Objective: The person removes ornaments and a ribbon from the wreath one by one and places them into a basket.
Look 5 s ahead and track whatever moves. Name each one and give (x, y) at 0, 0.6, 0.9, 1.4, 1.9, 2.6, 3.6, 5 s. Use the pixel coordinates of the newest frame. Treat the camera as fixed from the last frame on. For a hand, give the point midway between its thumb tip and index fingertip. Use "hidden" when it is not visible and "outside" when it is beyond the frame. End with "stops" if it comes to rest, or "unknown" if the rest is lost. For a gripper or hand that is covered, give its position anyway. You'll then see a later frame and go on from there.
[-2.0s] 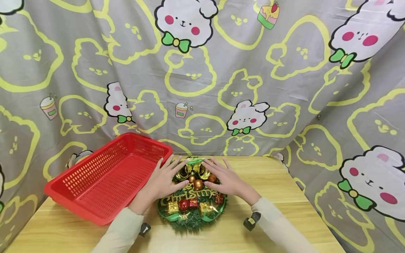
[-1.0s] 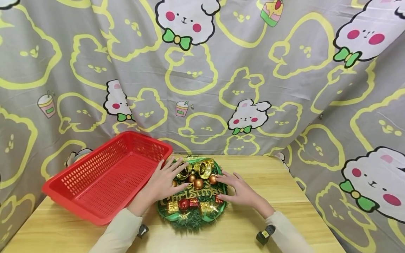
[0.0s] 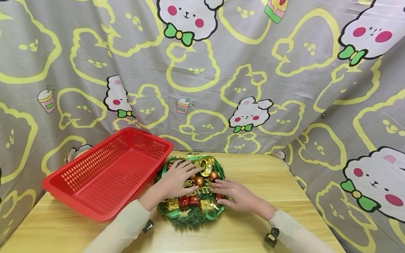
gold ball ornament: (199, 181) (199, 181) (199, 181) (199, 181) (199, 181) (200, 182) (201, 178) (184, 161)
left hand: (200, 179) (204, 182) (204, 180) (205, 180) (205, 183) (203, 185) (204, 180) (187, 163)

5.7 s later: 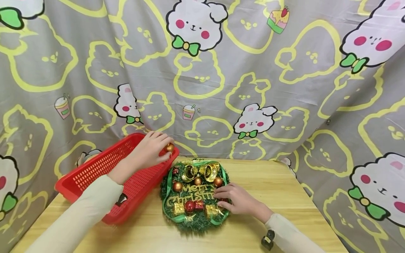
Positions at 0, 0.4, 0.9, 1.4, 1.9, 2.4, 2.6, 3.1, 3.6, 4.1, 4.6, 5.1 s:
gold ball ornament: (170, 148) (161, 144) (153, 137) (143, 139) (139, 147) (140, 153) (140, 156) hidden hidden hidden hidden (140, 158)
left hand: (171, 148) (162, 144) (152, 136) (143, 139) (139, 148) (140, 153) (139, 156) (138, 157) (139, 153) (147, 144) (167, 139) (186, 153)

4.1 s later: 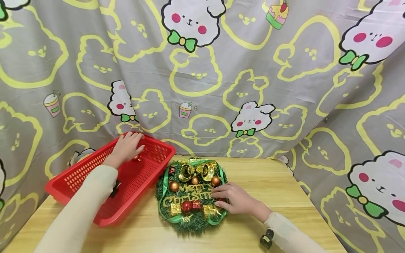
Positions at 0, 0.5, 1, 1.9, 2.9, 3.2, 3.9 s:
left hand: (142, 143) (163, 138) (183, 152) (199, 193) (193, 210) (192, 208) (194, 202)

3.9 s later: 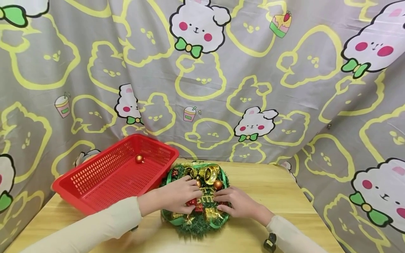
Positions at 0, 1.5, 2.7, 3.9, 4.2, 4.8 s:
red ball ornament: (191, 202) (164, 142) (138, 140) (134, 159) stops
left hand: (196, 204) (167, 142) (139, 140) (134, 158) (134, 160) (136, 161)

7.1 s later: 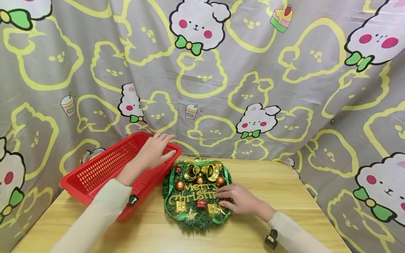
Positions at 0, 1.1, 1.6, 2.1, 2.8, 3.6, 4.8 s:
gold ball ornament: (180, 186) (180, 186) (180, 186) (181, 186) (183, 182) (193, 172) (181, 127)
left hand: (175, 144) (188, 181) (186, 185) (184, 187) (185, 183) (195, 174) (183, 127)

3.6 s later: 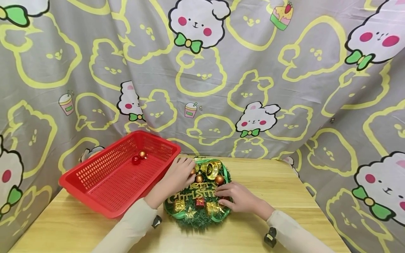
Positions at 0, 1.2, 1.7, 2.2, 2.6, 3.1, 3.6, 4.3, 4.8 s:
gold ball ornament: (192, 171) (180, 126) (165, 128) (152, 134) (148, 141) (149, 146) (149, 153) (147, 157) (146, 159)
left hand: (195, 172) (182, 126) (166, 129) (153, 134) (149, 141) (150, 148) (150, 153) (149, 158) (148, 158)

